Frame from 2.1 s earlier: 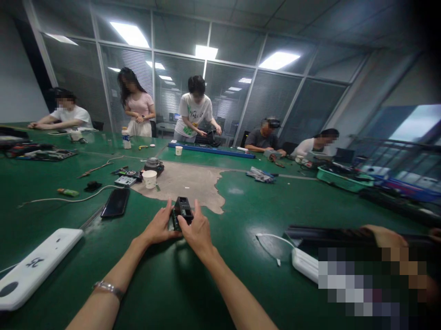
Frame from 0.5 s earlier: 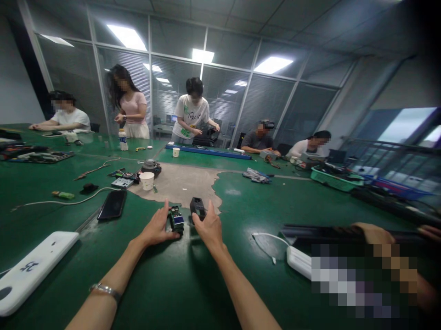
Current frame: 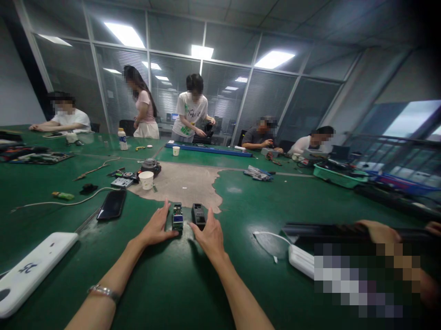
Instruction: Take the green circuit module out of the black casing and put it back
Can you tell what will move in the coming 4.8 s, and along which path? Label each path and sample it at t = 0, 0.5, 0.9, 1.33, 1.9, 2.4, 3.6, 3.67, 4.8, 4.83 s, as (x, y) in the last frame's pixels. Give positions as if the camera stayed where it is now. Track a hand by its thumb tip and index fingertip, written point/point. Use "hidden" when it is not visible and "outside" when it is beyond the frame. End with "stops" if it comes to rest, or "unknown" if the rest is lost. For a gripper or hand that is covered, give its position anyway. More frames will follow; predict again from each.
black casing: (198, 215) (196, 211) (179, 208) (177, 212) (176, 214) (196, 208) (192, 207) (187, 207) (178, 214) (178, 214)
right hand: (195, 223)/(212, 208) (195, 218)/(209, 204) (177, 216)/(194, 199) (174, 222)/(189, 203) (172, 224)/(188, 204) (193, 214)/(209, 199) (190, 216)/(204, 199) (186, 216)/(201, 199) (174, 224)/(190, 205) (174, 224)/(190, 205)

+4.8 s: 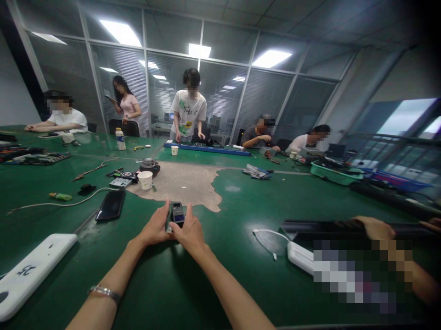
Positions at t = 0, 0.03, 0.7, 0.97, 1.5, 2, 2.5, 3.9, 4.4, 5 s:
black casing: (178, 214) (178, 213) (195, 212) (196, 215) (197, 210) (179, 208) (178, 215) (197, 215) (191, 207) (178, 211)
right hand: (174, 223)/(190, 204) (174, 223)/(190, 204) (194, 218)/(209, 201) (192, 222)/(210, 206) (194, 217)/(208, 201) (177, 215)/(193, 197) (176, 225)/(192, 206) (194, 223)/(210, 207) (189, 214)/(203, 197) (175, 217)/(190, 199)

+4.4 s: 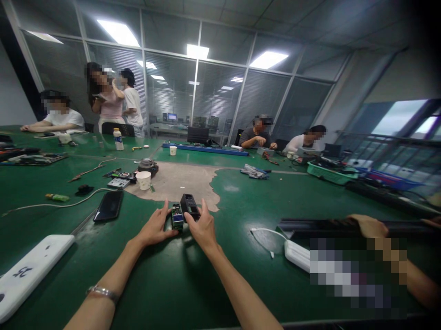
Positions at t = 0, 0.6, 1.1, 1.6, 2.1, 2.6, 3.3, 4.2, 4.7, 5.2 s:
black casing: (189, 206) (177, 210) (177, 214) (183, 205) (196, 213) (196, 214) (181, 208) (177, 213) (197, 208) (198, 214)
right hand: (188, 214)/(202, 197) (174, 217)/(189, 199) (173, 226)/(188, 206) (181, 212)/(197, 195) (194, 222)/(207, 205) (193, 225)/(208, 207) (178, 213)/(193, 197) (174, 222)/(188, 204) (195, 214)/(209, 198) (196, 223)/(211, 207)

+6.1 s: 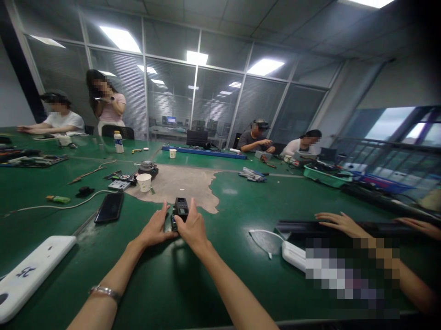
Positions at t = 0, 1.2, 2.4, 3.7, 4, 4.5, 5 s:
black casing: (181, 209) (207, 209) (206, 216) (175, 214) (177, 214) (195, 200) (211, 214)
right hand: (179, 216)/(194, 198) (205, 215)/(219, 201) (206, 224)/(216, 210) (174, 226)/(188, 204) (172, 227)/(187, 206) (193, 210)/(209, 194) (210, 221)/(224, 208)

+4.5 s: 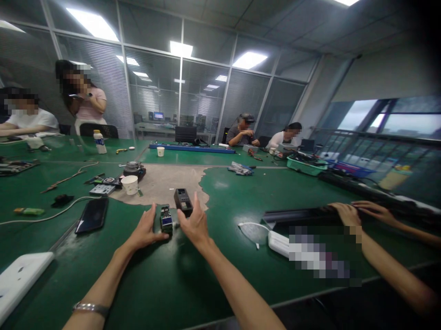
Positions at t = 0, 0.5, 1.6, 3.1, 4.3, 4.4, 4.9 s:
black casing: (183, 201) (201, 213) (166, 210) (198, 214) (164, 214) stops
right hand: (182, 212)/(197, 194) (200, 220)/(214, 205) (164, 218)/(180, 199) (196, 223)/(210, 207) (162, 222)/(177, 202) (162, 225)/(177, 205) (161, 225)/(175, 205)

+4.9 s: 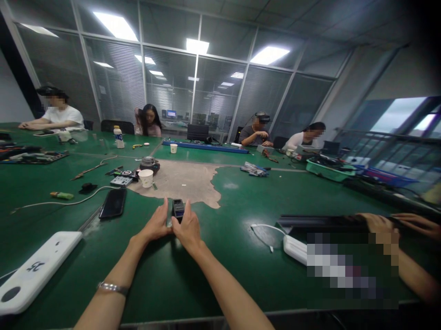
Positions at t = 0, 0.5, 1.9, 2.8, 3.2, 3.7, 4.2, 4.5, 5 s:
black casing: (178, 210) (209, 206) (193, 202) (179, 210) (194, 197) (210, 210) (210, 210) (199, 205) (179, 207)
right hand: (175, 218)/(189, 200) (207, 211)/(220, 197) (193, 207)/(206, 194) (175, 220)/(190, 202) (192, 205)/(207, 190) (209, 217)/(221, 203) (209, 217)/(223, 204) (198, 211)/(211, 196) (177, 214)/(191, 197)

